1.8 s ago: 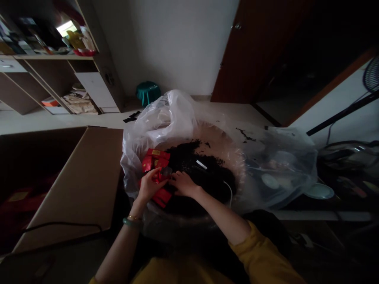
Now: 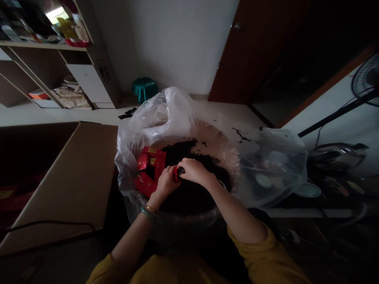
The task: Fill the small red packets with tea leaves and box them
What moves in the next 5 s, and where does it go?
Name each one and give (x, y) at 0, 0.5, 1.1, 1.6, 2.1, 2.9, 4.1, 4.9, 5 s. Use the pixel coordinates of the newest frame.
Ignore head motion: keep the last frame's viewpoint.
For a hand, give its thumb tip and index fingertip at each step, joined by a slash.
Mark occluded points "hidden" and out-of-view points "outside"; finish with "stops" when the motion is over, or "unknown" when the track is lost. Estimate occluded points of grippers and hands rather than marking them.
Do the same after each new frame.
small red tea packet: (175, 174) (174, 174) (168, 175) (170, 171) (174, 173) (173, 176) (179, 180) (171, 178) (177, 178)
left hand: (177, 180)/(178, 169) (178, 179)/(177, 167) (174, 178)/(170, 165) (176, 178)/(173, 165) (176, 179)/(173, 165) (177, 180)/(176, 170) (185, 190)/(178, 182) (180, 181)/(174, 175) (183, 183)/(176, 179)
right hand: (181, 174)/(178, 172) (180, 174)/(176, 174) (187, 194)/(180, 179) (180, 170)/(175, 163) (176, 173)/(177, 169) (178, 178)/(177, 173) (188, 182)/(185, 177) (180, 181)/(179, 176) (175, 186)/(178, 180)

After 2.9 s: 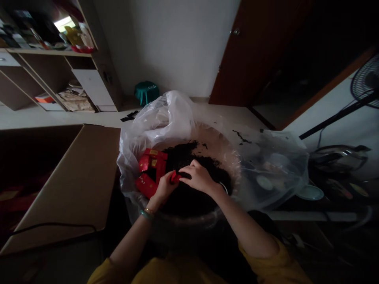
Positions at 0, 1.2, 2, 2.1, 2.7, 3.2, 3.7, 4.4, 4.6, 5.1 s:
small red tea packet: (174, 177) (180, 182) (171, 179) (177, 179) (181, 179) (181, 177) (182, 185) (178, 184) (179, 185) (180, 188)
black handheld heat sealer with white cord: (203, 170) (203, 170) (203, 170) (203, 170) (203, 170) (203, 170) (203, 170) (202, 167) (193, 171) (188, 174)
left hand: (178, 181)/(177, 172) (186, 192)/(179, 183) (181, 182)/(175, 177) (184, 185)/(176, 180) (190, 185)/(183, 179) (188, 181)/(182, 176) (189, 180)/(187, 177) (188, 180)/(186, 177) (189, 181)/(186, 180) (191, 183)/(188, 182)
right hand: (179, 180)/(178, 174) (189, 183)/(186, 179) (180, 182)/(179, 177) (176, 187)/(179, 181) (183, 177)/(186, 178) (182, 173)/(183, 171) (181, 173)/(183, 176) (201, 172)/(202, 163) (194, 176)/(192, 167) (188, 178)/(186, 171)

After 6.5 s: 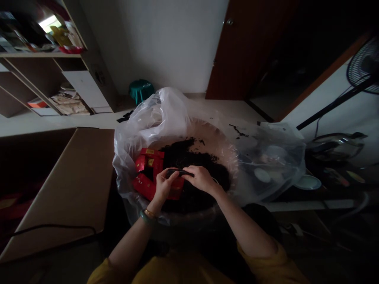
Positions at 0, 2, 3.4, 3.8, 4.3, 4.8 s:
small red tea packet: (175, 186) (146, 161) stops
small red tea packet: (144, 186) (144, 186) (176, 178) (180, 178) (177, 184) (177, 182)
black handheld heat sealer with white cord: (183, 173) (193, 169) stops
left hand: (178, 171)/(178, 170) (144, 162)/(137, 157) (176, 176)/(177, 174) (178, 176)/(177, 172) (173, 175)/(179, 174) (179, 188)/(178, 170)
right hand: (181, 175)/(180, 172) (161, 174)/(161, 175) (186, 173)/(186, 177) (188, 174)/(190, 177) (184, 178)/(180, 182) (185, 177)/(178, 178)

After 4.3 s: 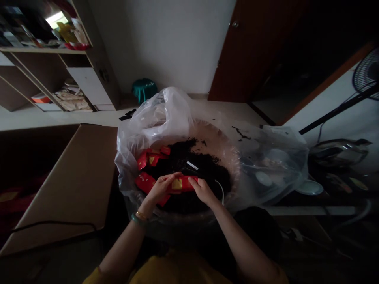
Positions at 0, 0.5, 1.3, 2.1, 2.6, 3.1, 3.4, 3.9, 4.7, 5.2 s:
small red tea packet: (180, 184) (180, 182) (164, 174) (155, 167) (157, 171) (168, 171) (172, 171) (174, 171) (171, 173) (170, 174)
left hand: (176, 174)/(181, 173) (181, 188)/(180, 170) (169, 177)/(163, 167) (162, 170)/(155, 163) (164, 173)/(157, 162) (172, 175)/(167, 165) (176, 175)/(172, 164) (178, 176)/(173, 165) (177, 177)/(173, 167) (172, 178)/(172, 167)
right hand: (187, 178)/(182, 182) (188, 177)/(180, 178) (183, 181)/(178, 177) (164, 186)/(163, 176) (168, 188)/(164, 181) (182, 158)/(183, 157) (178, 157)/(179, 155) (181, 167)/(179, 163) (179, 170)/(173, 165) (173, 173)/(173, 167)

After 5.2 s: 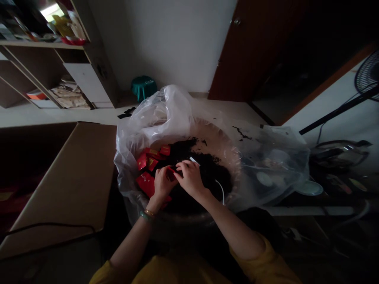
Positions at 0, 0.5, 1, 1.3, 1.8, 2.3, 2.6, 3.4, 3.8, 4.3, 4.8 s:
small red tea packet: (170, 174) (171, 173) (175, 173) (170, 172) (164, 174) (164, 175) (170, 171) (174, 172) (178, 175) (180, 184) (182, 185)
left hand: (172, 178)/(172, 167) (173, 178)/(173, 167) (175, 177)/(174, 168) (174, 176)/(169, 166) (170, 176)/(166, 166) (171, 176)/(165, 165) (175, 175)/(169, 164) (179, 177)/(172, 163) (184, 181)/(180, 175) (184, 173)/(184, 172) (185, 173)/(183, 172)
right hand: (174, 174)/(173, 167) (174, 173)/(174, 175) (175, 173)/(173, 176) (183, 166)/(178, 165) (175, 180)/(173, 177) (184, 169)/(179, 167) (178, 168)/(172, 162) (176, 169)/(177, 172) (183, 170)/(182, 166) (184, 173)/(183, 173) (185, 170)/(185, 171)

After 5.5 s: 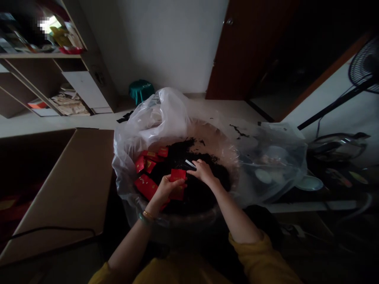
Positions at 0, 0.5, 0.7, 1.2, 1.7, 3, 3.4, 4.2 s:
small red tea packet: (177, 184) (177, 188) (177, 188) (177, 188) (177, 189) (156, 151) (162, 153) (162, 153)
small red tea packet: (146, 187) (146, 187) (146, 187) (146, 187) (146, 187) (146, 187) (146, 187) (173, 181)
black handheld heat sealer with white cord: (195, 168) (186, 172) (184, 172) (185, 171) (185, 171) hidden (196, 173) hidden
left hand: (185, 180)/(184, 178) (186, 180)/(184, 184) (186, 180)/(184, 184) (186, 180)/(184, 181) (184, 178)/(182, 178) (144, 156)/(149, 156) (148, 164)/(145, 160) (174, 177)/(174, 176)
right hand: (188, 171)/(192, 164) (182, 178)/(179, 170) (180, 177)/(177, 171) (182, 176)/(178, 169) (182, 175)/(179, 169) (181, 166)/(177, 166) (160, 199)/(161, 194) (183, 174)/(182, 162)

